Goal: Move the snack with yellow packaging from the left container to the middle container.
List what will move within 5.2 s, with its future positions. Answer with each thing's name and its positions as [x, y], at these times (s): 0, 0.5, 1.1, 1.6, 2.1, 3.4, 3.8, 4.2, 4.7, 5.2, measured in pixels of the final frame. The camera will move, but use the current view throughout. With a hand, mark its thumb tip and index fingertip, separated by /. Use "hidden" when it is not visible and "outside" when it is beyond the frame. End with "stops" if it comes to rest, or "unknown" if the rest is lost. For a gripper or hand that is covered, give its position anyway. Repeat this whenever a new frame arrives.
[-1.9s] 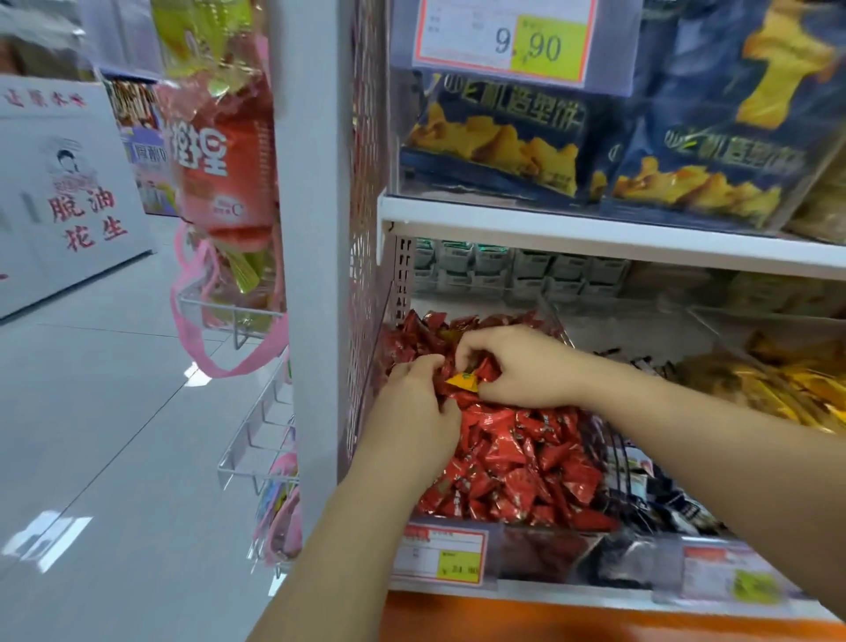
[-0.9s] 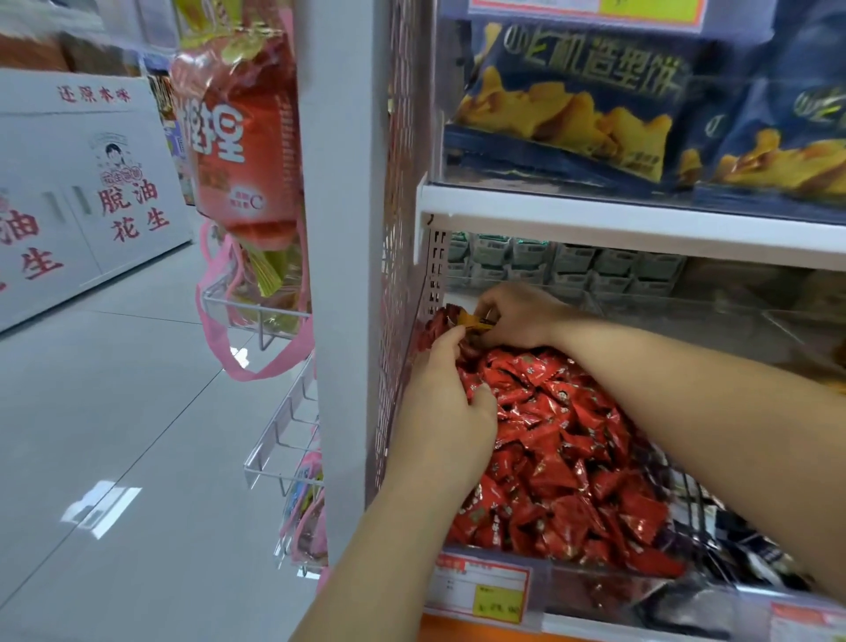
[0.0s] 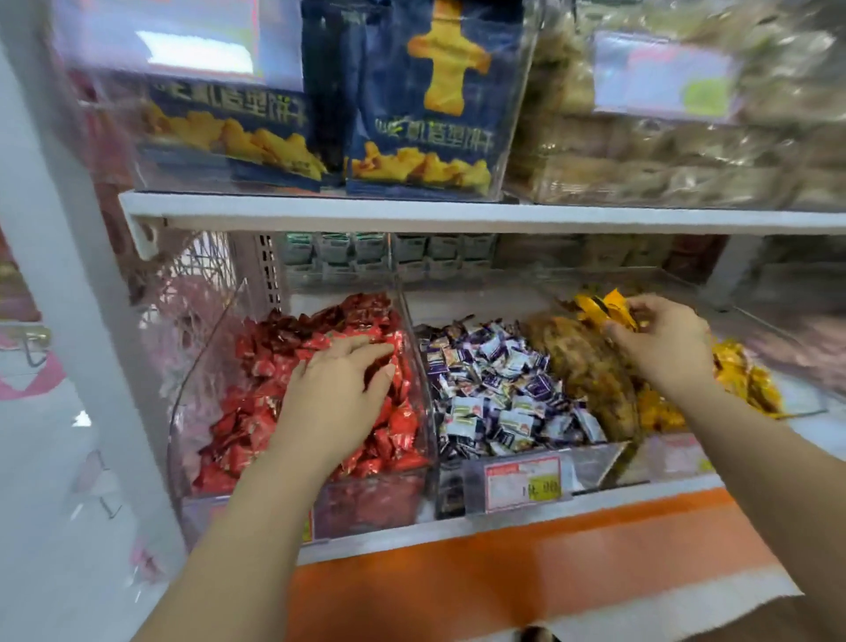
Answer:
yellow snack packet: hidden hidden hidden hidden hidden [383, 353] [367, 341] [353, 310] [402, 329] [539, 300]
left hand: [389, 362]/[392, 340] [393, 364]/[393, 342] [394, 352]/[396, 319] [331, 365]/[328, 346] [381, 360]/[386, 352] [389, 368]/[393, 339] [367, 350]/[375, 317] [350, 319]/[348, 296] [388, 337]/[393, 316] [534, 293]/[529, 301]
right hand: [605, 320]/[618, 308] [594, 318]/[586, 324] [406, 345]/[392, 333] [407, 331]/[390, 331] [408, 328]/[392, 331] [407, 329]/[392, 333] [410, 327]/[392, 328] [414, 333]/[396, 317] [402, 336]/[393, 308] [538, 306]/[532, 283]

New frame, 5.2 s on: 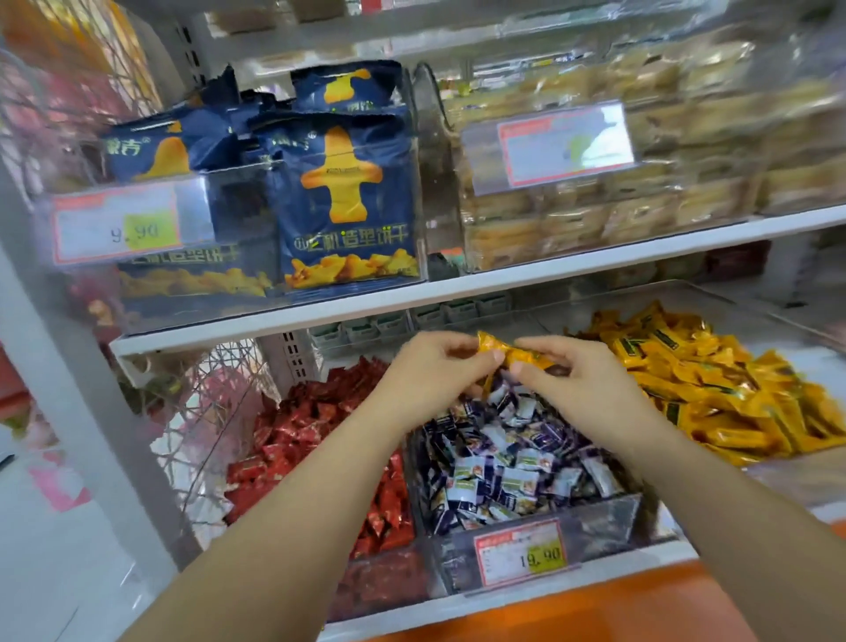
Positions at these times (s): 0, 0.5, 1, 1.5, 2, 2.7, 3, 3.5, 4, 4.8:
yellow snack packet: [513, 353] [660, 345] hidden hidden hidden hidden hidden hidden hidden hidden
yellow snack packet: hidden hidden hidden hidden [362, 371] [485, 340] [587, 343] hidden hidden hidden
white and navy snack packet: hidden hidden hidden hidden [375, 401] [379, 403] [383, 405] [387, 401] [381, 401] [378, 429]
left hand: [503, 349]/[503, 355] [645, 326]/[635, 294] [419, 355]/[432, 341] [362, 388]/[371, 379] [359, 388]/[358, 378] [365, 405]/[376, 396] [368, 398]/[384, 388] [383, 412]/[393, 397] [381, 407]/[387, 386] [372, 445]/[391, 424]
right hand: [510, 361]/[507, 335] [651, 361]/[674, 314] [496, 367]/[490, 332] [396, 390]/[395, 371] [396, 389]/[393, 368] [487, 340]/[481, 321] [593, 361]/[586, 330] [404, 399]/[391, 380] [394, 397]/[382, 382] [396, 394]/[382, 376]

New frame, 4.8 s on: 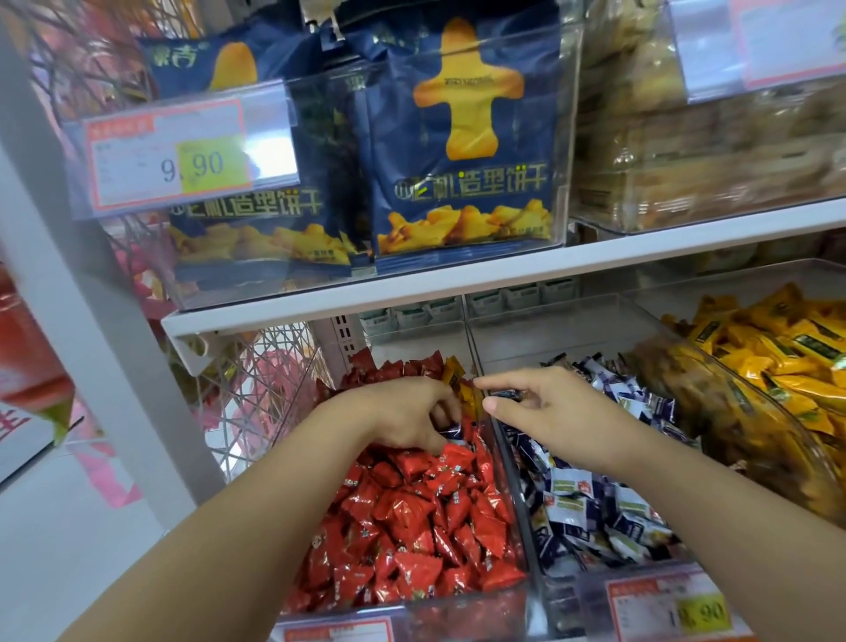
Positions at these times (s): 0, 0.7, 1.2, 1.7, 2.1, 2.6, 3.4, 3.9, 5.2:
white and navy snack packet: [449, 429] [531, 372] hidden hidden hidden hidden hidden hidden hidden
yellow snack packet: [469, 400] [468, 395] [468, 393] [463, 392] [445, 350] [698, 345] hidden hidden hidden
left hand: [445, 448]/[463, 424] [503, 322]/[491, 299] [470, 403]/[464, 367] [470, 406]/[468, 384] [458, 351]/[446, 326] [705, 337]/[682, 307] [561, 344]/[570, 336] [439, 356]/[453, 358] [444, 385]/[446, 375]
right hand: [484, 392]/[463, 369] [567, 326]/[548, 324] [486, 380]/[470, 364] [483, 385]/[469, 363] [491, 366]/[486, 330] [641, 353]/[628, 295] [704, 317]/[710, 302] [465, 370]/[457, 356] [466, 372]/[455, 345]

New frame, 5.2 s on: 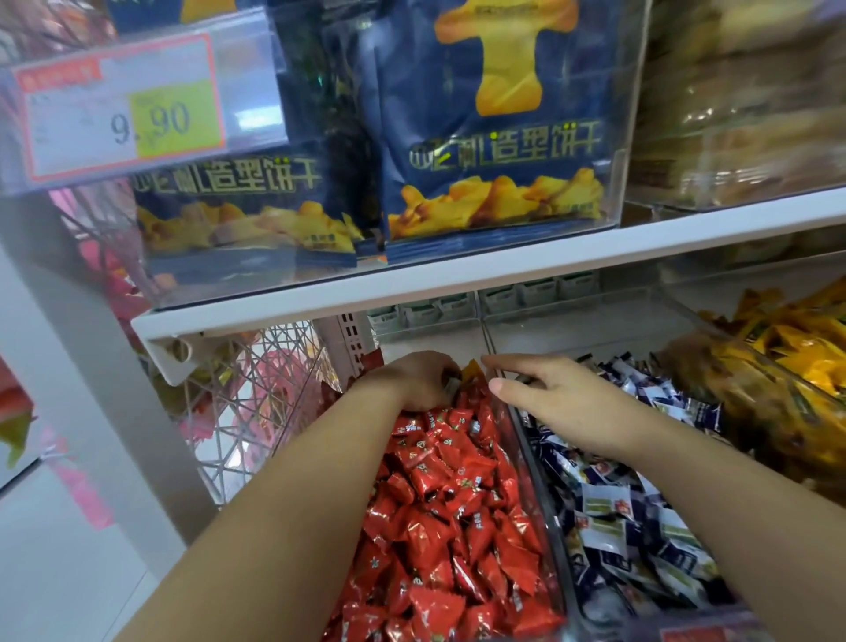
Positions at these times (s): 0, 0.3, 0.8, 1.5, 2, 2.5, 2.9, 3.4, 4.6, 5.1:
yellow snack packet: [471, 371] [466, 377] [579, 375] outside hidden hidden hidden hidden hidden hidden
white and navy snack packet: [452, 387] [444, 375] [510, 352] hidden hidden hidden hidden hidden hidden hidden
left hand: [458, 388]/[460, 377] [454, 381]/[440, 385] [533, 370]/[529, 325] outside/[840, 285] [684, 335]/[683, 325] [636, 337]/[643, 332] [497, 329]/[514, 321] [467, 451]/[472, 436] [469, 424]/[470, 405] [481, 430]/[481, 399]
right hand: [485, 376]/[471, 346] [487, 374]/[472, 346] [655, 370]/[627, 356] outside [835, 374]/[771, 355] [795, 345]/[784, 323] [661, 312]/[639, 311] [486, 391]/[470, 366] stops

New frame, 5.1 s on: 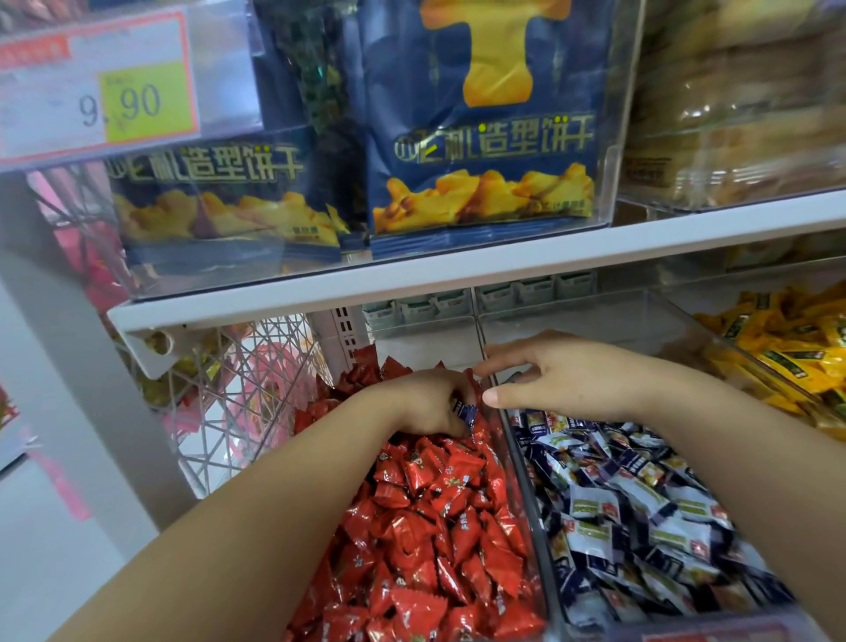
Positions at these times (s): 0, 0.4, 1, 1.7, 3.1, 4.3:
white and navy snack packet: [465, 413] [465, 409] [456, 399] [568, 365] hidden hidden
left hand: [473, 429]/[474, 398] [465, 429]/[476, 402] [464, 409]/[461, 388] [571, 365]/[545, 351] [437, 436]/[446, 429] [315, 412]/[347, 382]
right hand: [475, 394]/[458, 368] [476, 391]/[458, 370] [477, 389]/[461, 367] [648, 411]/[614, 393] [483, 406]/[463, 381] [381, 408]/[387, 410]

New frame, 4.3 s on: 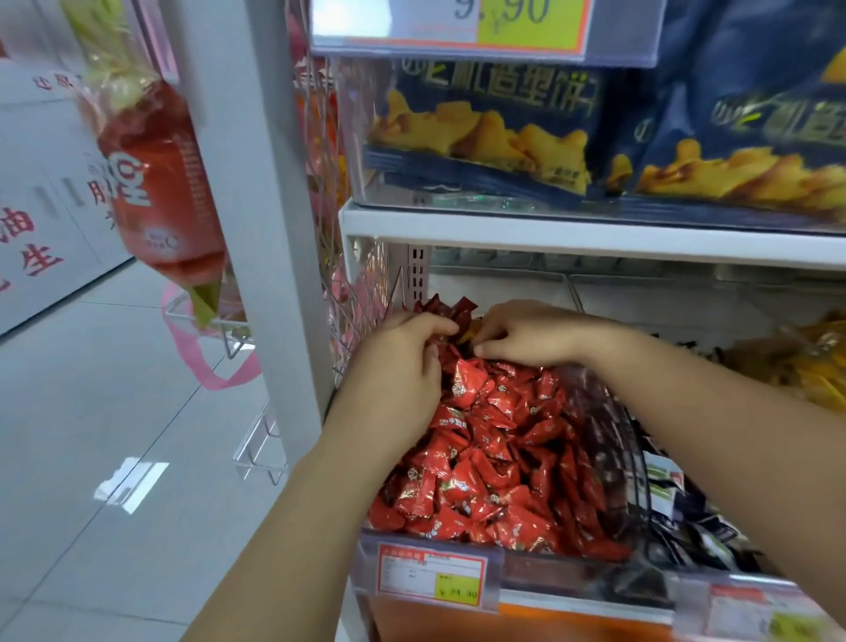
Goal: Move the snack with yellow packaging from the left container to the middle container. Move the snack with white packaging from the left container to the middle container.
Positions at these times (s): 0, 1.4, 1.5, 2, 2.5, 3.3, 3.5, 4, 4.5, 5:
left hand: [430, 338]/[459, 316] [576, 388]/[602, 372] [543, 389]/[572, 374] [429, 414]/[464, 384] [412, 399]/[457, 352] [346, 467]/[383, 446] [342, 470]/[384, 439] [343, 473]/[383, 446] [341, 472]/[377, 446] [343, 467]/[376, 444]
right hand: [468, 344]/[466, 347] outside outside/[820, 346] [459, 478]/[424, 424] [505, 350]/[473, 315] [478, 418]/[452, 376] [485, 389]/[466, 346] [414, 500]/[374, 485] [443, 397]/[406, 359] [393, 421]/[375, 409]

